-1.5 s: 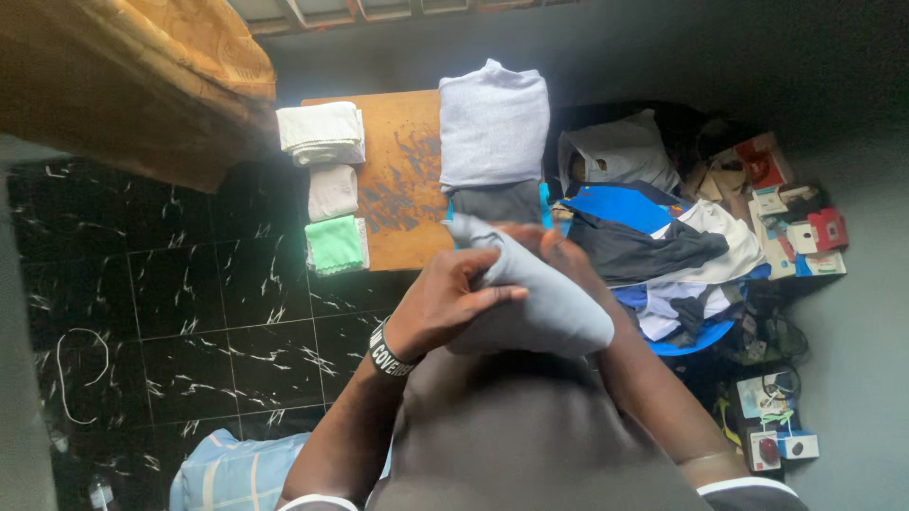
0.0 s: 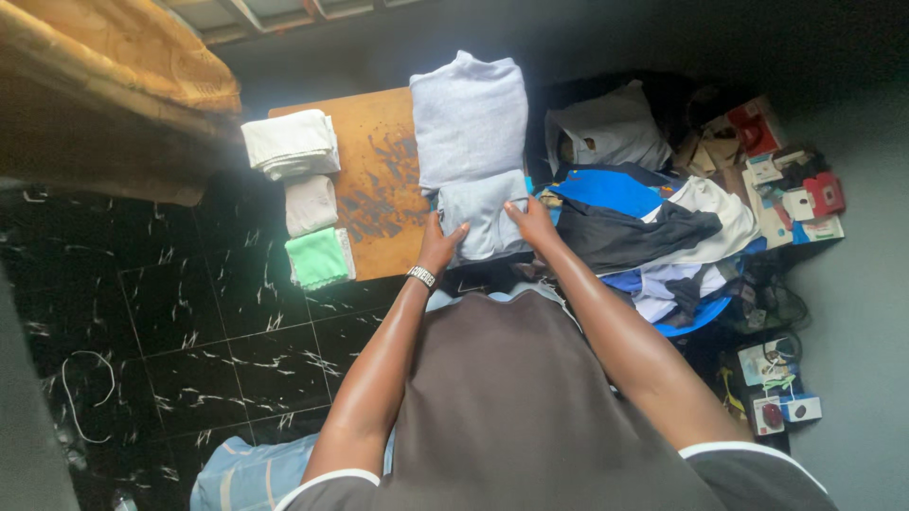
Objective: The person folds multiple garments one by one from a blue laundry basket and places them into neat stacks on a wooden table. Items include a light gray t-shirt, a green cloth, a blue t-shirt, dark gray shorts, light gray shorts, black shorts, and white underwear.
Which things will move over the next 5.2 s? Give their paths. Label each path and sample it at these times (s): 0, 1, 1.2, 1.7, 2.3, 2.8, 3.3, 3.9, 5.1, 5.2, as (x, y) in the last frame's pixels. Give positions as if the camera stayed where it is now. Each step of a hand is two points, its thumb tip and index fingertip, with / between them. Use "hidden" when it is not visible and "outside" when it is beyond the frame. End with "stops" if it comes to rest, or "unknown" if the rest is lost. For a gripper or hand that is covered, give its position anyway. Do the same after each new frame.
black shorts: (632, 237) (632, 237) (632, 237) (632, 237) (632, 237) (632, 237) (632, 237) (639, 230) (603, 271) (617, 269)
left hand: (470, 223)/(448, 206) (469, 249)/(468, 210) (470, 251)/(470, 213) (712, 490)/(747, 469) (606, 319)/(593, 301) (433, 301)/(436, 301) (519, 299)/(516, 288) (548, 286)/(538, 275) (557, 253)/(562, 258) (549, 240)/(560, 247)
right hand: (502, 202)/(506, 198) (491, 248)/(491, 208) (498, 248)/(501, 210) (561, 266)/(564, 264) (573, 302)/(575, 300) (557, 325)/(558, 322) (607, 270)/(616, 267) (629, 240)/(627, 238) (644, 287)/(637, 273) (659, 291)/(652, 274)

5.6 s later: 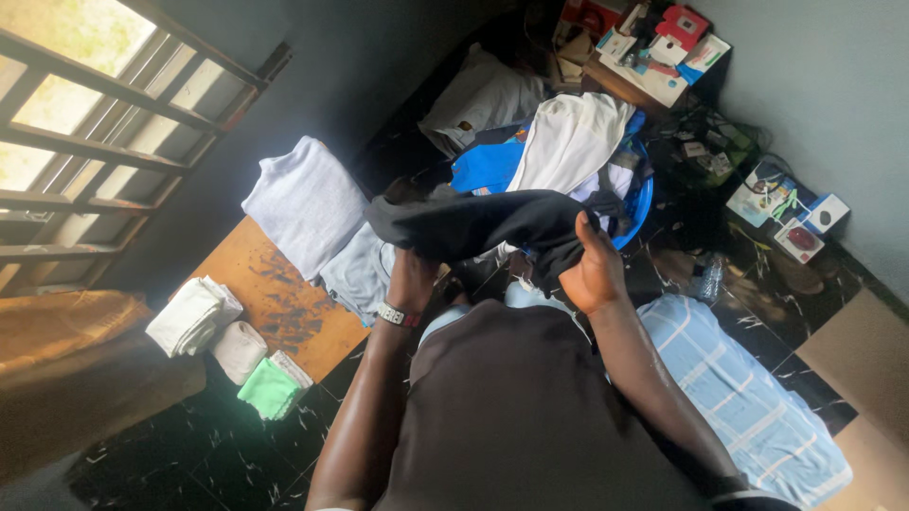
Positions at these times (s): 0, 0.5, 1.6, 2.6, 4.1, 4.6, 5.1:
black shorts: (486, 224) (511, 231) (498, 202) (501, 199) (524, 195) (530, 236) (534, 255)
left hand: (411, 225)/(434, 211) (416, 217)/(453, 219) (332, 210)/(353, 207) (334, 217)/(326, 206) (518, 263)/(508, 220) (479, 248)/(487, 236) (454, 208)/(454, 199)
right hand: (581, 215)/(548, 205) (607, 203)/(575, 183) (659, 173)/(653, 207) (666, 176)/(681, 165) (539, 241)/(525, 225) (544, 258)/(561, 231) (603, 249)/(619, 234)

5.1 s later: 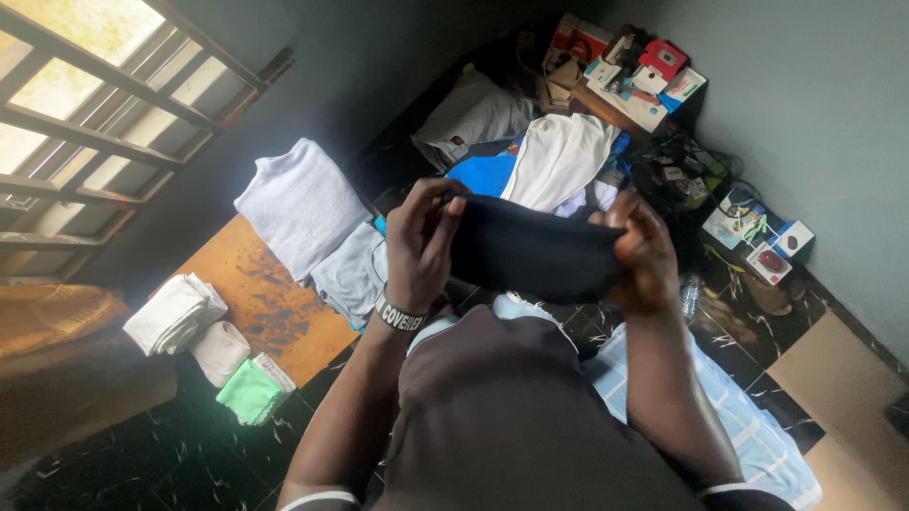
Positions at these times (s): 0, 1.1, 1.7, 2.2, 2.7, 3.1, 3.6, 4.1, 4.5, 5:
black shorts: (533, 253) (494, 220) (449, 216) (441, 215) (415, 283) (398, 273) (390, 262) (382, 254) stops
left hand: (461, 199)/(461, 191) (453, 217)/(490, 213) (410, 217)/(427, 202) (420, 234)/(428, 219) (382, 287)/(401, 274) (372, 277)/(377, 289) (364, 282)/(337, 271) (412, 288)/(384, 259) (406, 284)/(382, 258) (434, 296)/(434, 288)
right hand: (601, 244)/(616, 232) (472, 267)/(482, 227) (496, 232)/(479, 229) (475, 226)/(475, 208) (424, 269)/(417, 232) (408, 251)/(407, 245) (419, 238)/(417, 212) (418, 281)/(399, 244) (426, 262)/(417, 235) (518, 269)/(523, 259)

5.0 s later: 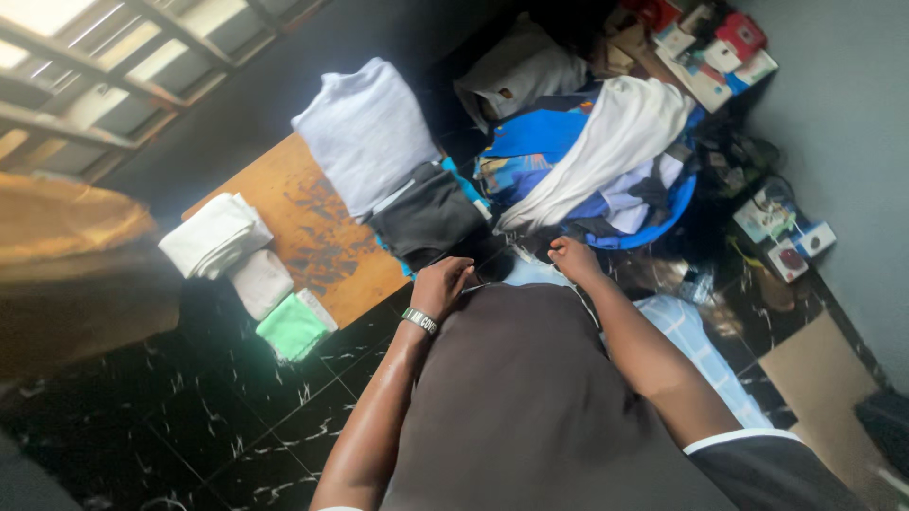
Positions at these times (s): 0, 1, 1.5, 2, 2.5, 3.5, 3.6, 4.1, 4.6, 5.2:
white elastic-waist shorts: (611, 142) (611, 142) (611, 142) (621, 134) (625, 138) (549, 175) (552, 171) (551, 201) (533, 256) (454, 372)
left hand: (471, 268)/(470, 260) (522, 257)/(518, 242) (535, 242)/(527, 231) (542, 237)/(532, 225) (542, 234)/(533, 225) (463, 182)/(477, 166) (464, 186)/(485, 170) (455, 241)/(471, 206) (469, 312)/(466, 266) (424, 380)/(413, 353)
right hand: (545, 250)/(551, 242) (585, 225)/(586, 222) (620, 158)/(619, 166) (623, 161)/(621, 162) (637, 144)/(616, 145) (613, 205)/(584, 183) (641, 179)/(590, 174) (684, 183)/(605, 177) (600, 259)/(574, 230) (513, 321)/(510, 300)

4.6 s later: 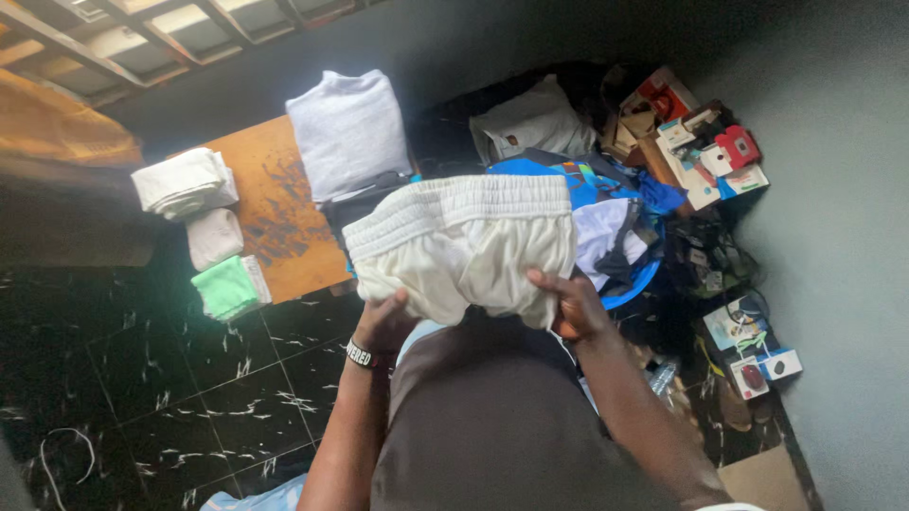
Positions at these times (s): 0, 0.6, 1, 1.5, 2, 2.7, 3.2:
white elastic-waist shorts: (466, 246) (412, 284) (368, 278) (292, 311) (312, 354) (270, 321) (166, 285)
left hand: (399, 289)/(414, 252) (331, 334)/(331, 310) (263, 365)/(278, 331) (272, 417)/(232, 360) (151, 507)/(205, 422) (72, 493)/(18, 449) outside
right hand: (535, 272)/(522, 244) (435, 304)/(439, 286) (376, 312)/(381, 284) (269, 504)/(240, 398) (268, 416)/(248, 346) (354, 356)/(328, 339) (395, 317)/(386, 307)

